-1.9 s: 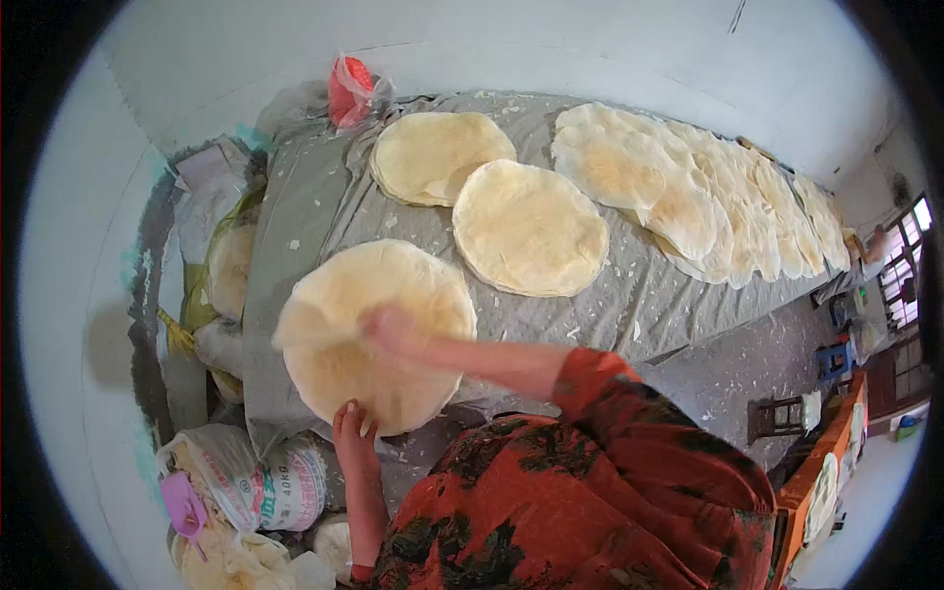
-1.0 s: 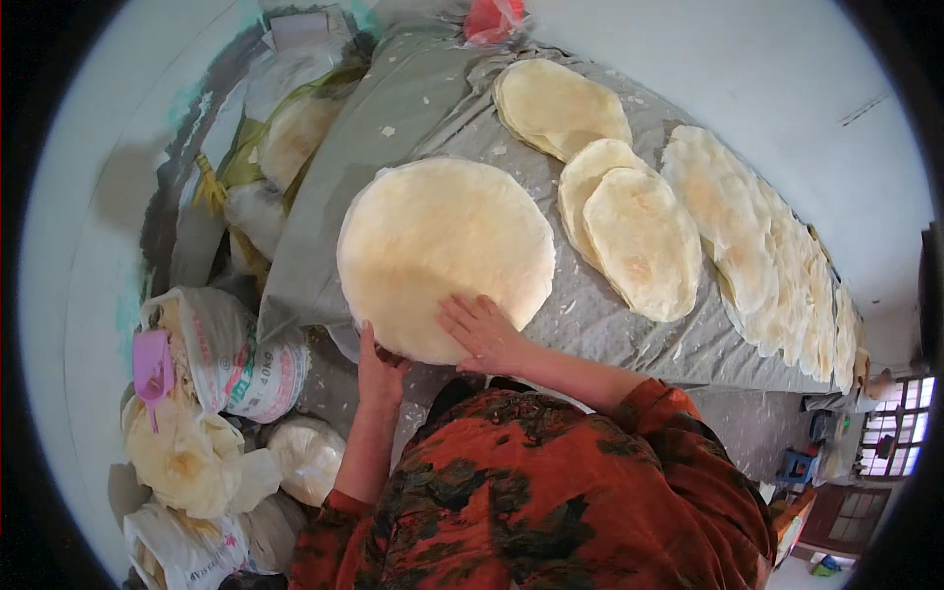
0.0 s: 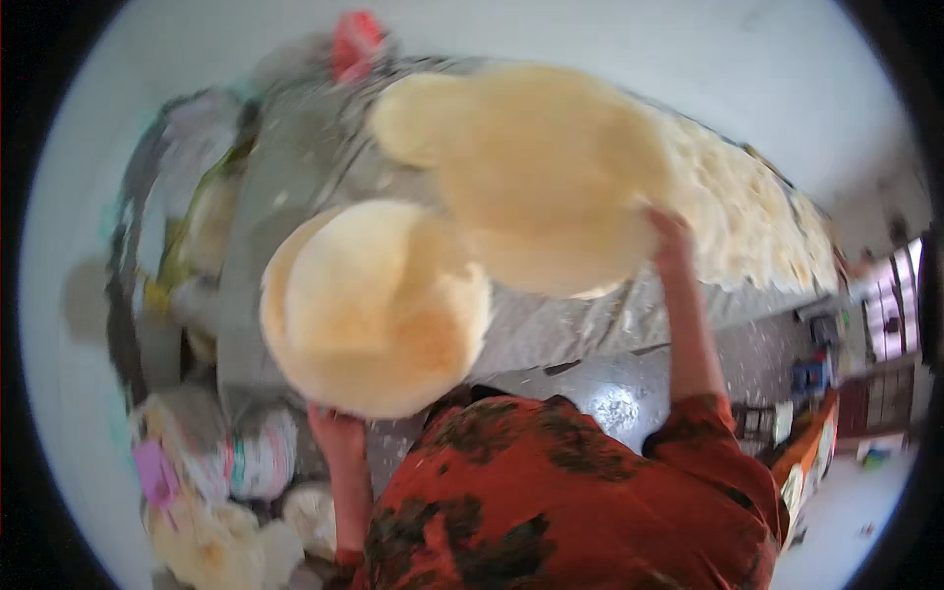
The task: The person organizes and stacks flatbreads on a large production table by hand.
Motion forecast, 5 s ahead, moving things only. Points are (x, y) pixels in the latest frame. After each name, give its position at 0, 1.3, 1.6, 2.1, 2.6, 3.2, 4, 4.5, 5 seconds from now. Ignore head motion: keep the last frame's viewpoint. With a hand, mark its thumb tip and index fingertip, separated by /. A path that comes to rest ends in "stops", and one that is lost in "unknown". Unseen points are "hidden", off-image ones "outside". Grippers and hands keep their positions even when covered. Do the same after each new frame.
stack of flatbreads: (376, 310) (360, 303) (362, 317) (356, 300) (360, 315) (353, 302) (356, 323) (362, 303) (360, 294)
thin batch of flatbreads: (549, 180) (564, 262) stops
thin batch of flatbreads: hidden hidden (386, 151) (482, 146) stops
thin batch of flatbreads: hidden hidden hidden hidden (366, 191) (540, 117) stops
thin batch of flatbreads: hidden hidden hidden hidden hidden hidden (369, 260) (618, 206) (615, 234)
left hand: (310, 401)/(335, 390) (333, 398)/(340, 381) (338, 399)/(342, 385) (342, 383)/(350, 369) (344, 388)/(347, 374) (337, 374)/(342, 358) (346, 376)/(353, 362) (332, 384)/(341, 363) (335, 375)/(343, 351)
right hand: (645, 216)/(634, 210) (335, 377)/(329, 365) (476, 88)/(469, 92) (378, 396)/(366, 354) (419, 166)/(425, 160) (414, 343)/(400, 303) (369, 263)/(369, 266) (685, 248)/(690, 243) (368, 380)/(356, 337)

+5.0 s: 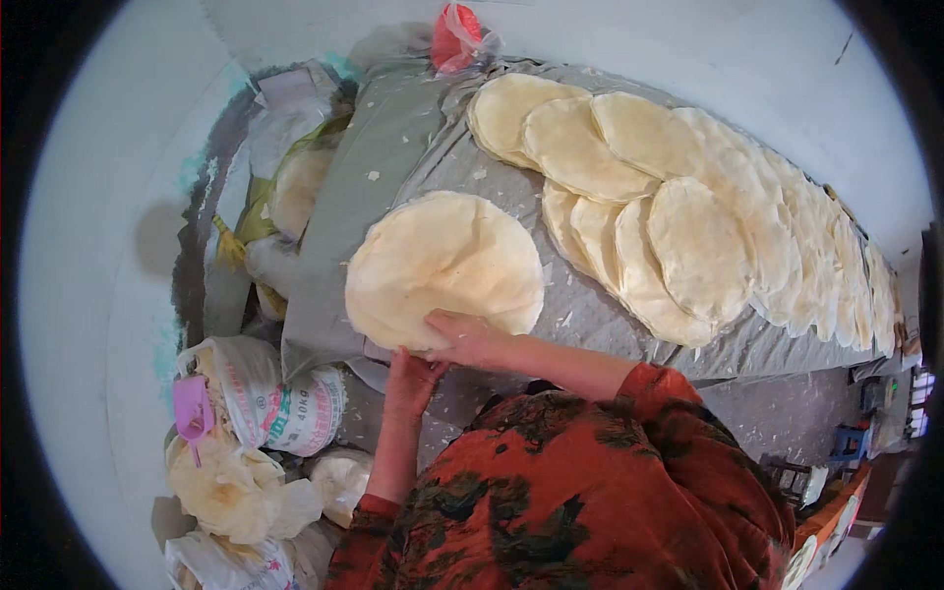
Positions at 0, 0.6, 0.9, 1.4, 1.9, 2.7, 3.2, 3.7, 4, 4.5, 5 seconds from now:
stack of flatbreads: (445, 274) (425, 308) (435, 291) (447, 284) (451, 288) (454, 276) (441, 299) (447, 289) stops
thin batch of flatbreads: hidden (436, 242) (606, 106) (690, 171) stops
round flatbread: hidden hidden hidden hidden hidden hidden (450, 247) (484, 22) (420, 94) (404, 160) (370, 151)
left hand: (405, 347)/(417, 326) (413, 348)/(408, 335) (402, 355)/(397, 343) (385, 322)/(407, 302) (412, 335)/(411, 326) (419, 325)/(418, 315) (406, 322)/(404, 317) (396, 345)/(398, 328) (386, 326)/(401, 321) (377, 336)/(388, 331) (389, 345)/(394, 340)
right hand: (437, 357)/(433, 315) (453, 249)/(455, 250) (700, 138)/(694, 125) (501, 326)/(494, 292) (455, 282)/(447, 288) (442, 311)/(445, 313) (476, 258)/(474, 255) outside (422, 116)/(422, 114) (470, 206)/(474, 200) (385, 107)/(390, 104)

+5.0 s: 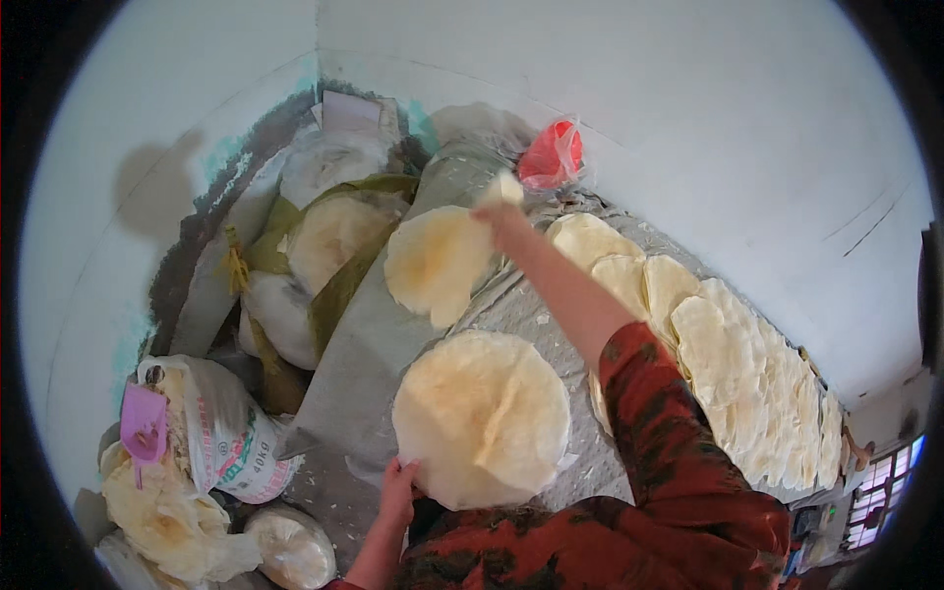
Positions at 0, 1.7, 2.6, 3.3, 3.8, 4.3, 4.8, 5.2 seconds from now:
stack of flatbreads: (481, 419) (458, 389) (506, 396) (395, 354) (369, 350) stops
round flatbread: (443, 258) (479, 268) hidden hidden hidden hidden hidden hidden
round flatbread: hidden (589, 275) (481, 239) stops
stack of flatbreads: (583, 239) (583, 239) (583, 239) (583, 239) (583, 239) (607, 242) (541, 330) (509, 384)
left hand: (413, 465)/(416, 458) (421, 444)/(420, 430) (461, 420)/(451, 400) (444, 409)/(436, 394) (538, 430)/(541, 418) (538, 432)/(542, 421) (448, 382)/(479, 373) (432, 422)/(457, 412)
right hand: (473, 217)/(475, 212) (644, 255)/(638, 236) (556, 449)/(553, 433) (561, 438)/(560, 438) (557, 321)/(564, 299) (604, 270)/(602, 267) (556, 417)/(555, 405) (465, 451)/(473, 420)

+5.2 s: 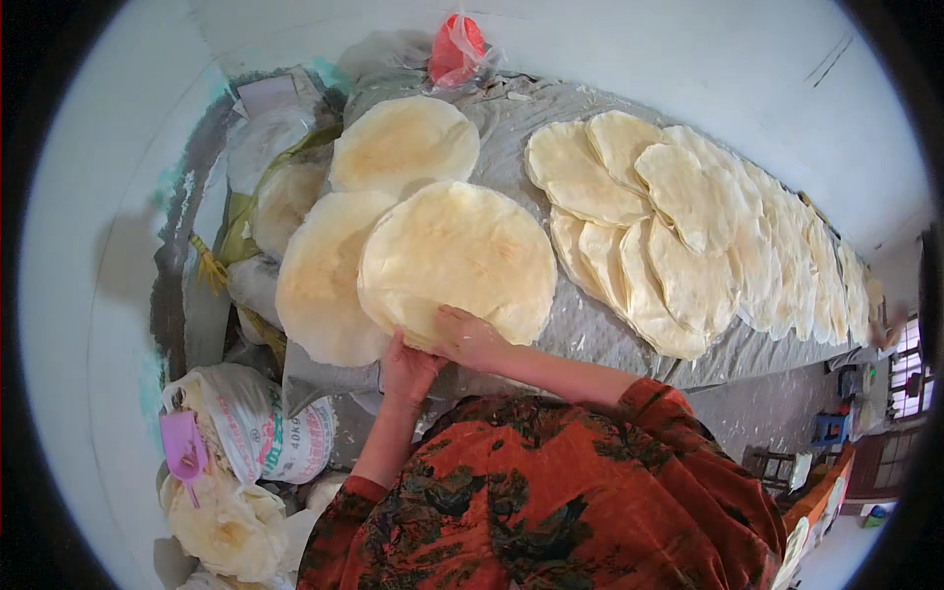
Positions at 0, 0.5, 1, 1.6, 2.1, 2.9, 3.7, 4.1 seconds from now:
stack of flatbreads: (457, 268) (452, 280) (455, 278) (449, 278) (446, 275) (452, 281) (448, 279) (449, 299)
round flatbread: hidden (447, 252) (490, 111) (452, 61) (483, 152) stops
left hand: (395, 329)/(420, 313) (412, 338)/(419, 324) (415, 344)/(412, 329) (425, 361)/(414, 341) (415, 333)/(421, 314) (415, 345)/(386, 328) (405, 336)/(419, 330) (426, 342)/(394, 316)
right hand: (436, 349)/(437, 317) (445, 317)/(449, 313) (524, 54)/(528, 57) (494, 2)/(498, 6) (466, 344)/(463, 300) (458, 337)/(458, 319) (432, 354)/(437, 334) (455, 271)/(458, 271)

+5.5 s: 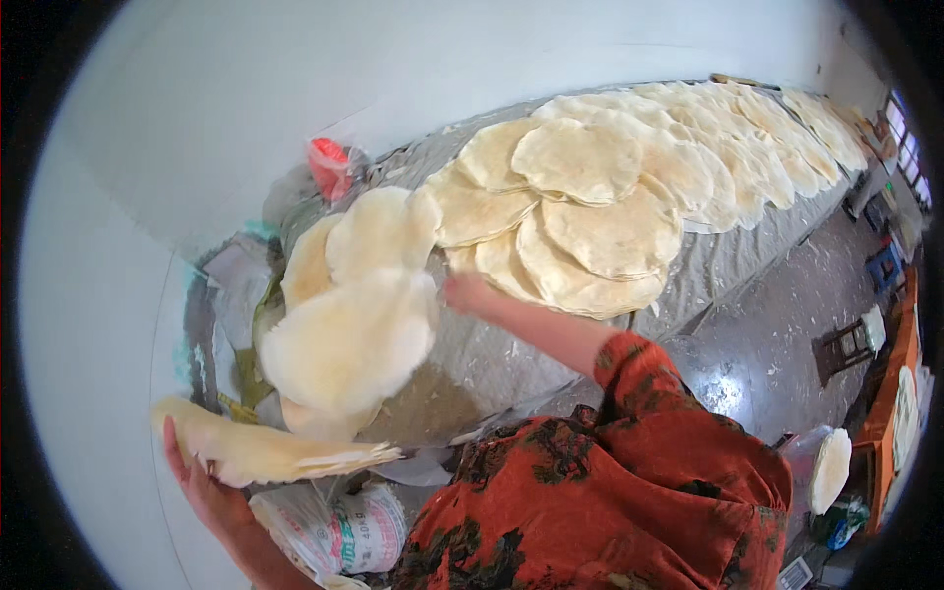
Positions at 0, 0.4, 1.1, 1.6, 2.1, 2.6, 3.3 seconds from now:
stack of flatbreads: (265, 447) (423, 260) (531, 263) (530, 259) (531, 261) (537, 278) (547, 312)
round flatbread: (351, 339) (379, 353) stops
round flatbread: hidden hidden hidden hidden hidden (495, 166) (531, 247)
left hand: (197, 455)/(171, 427) (310, 234)/(298, 207) (501, 325)/(495, 314) (529, 328)/(508, 307) (529, 321)/(512, 307) (534, 334)/(516, 319) (498, 319)/(503, 303)
right hand: (438, 305)/(445, 301) (583, 307)/(580, 305) (561, 337)/(562, 310) (560, 331)/(553, 300) (539, 327)/(539, 311) (525, 134)/(527, 130) (566, 302)/(559, 292)

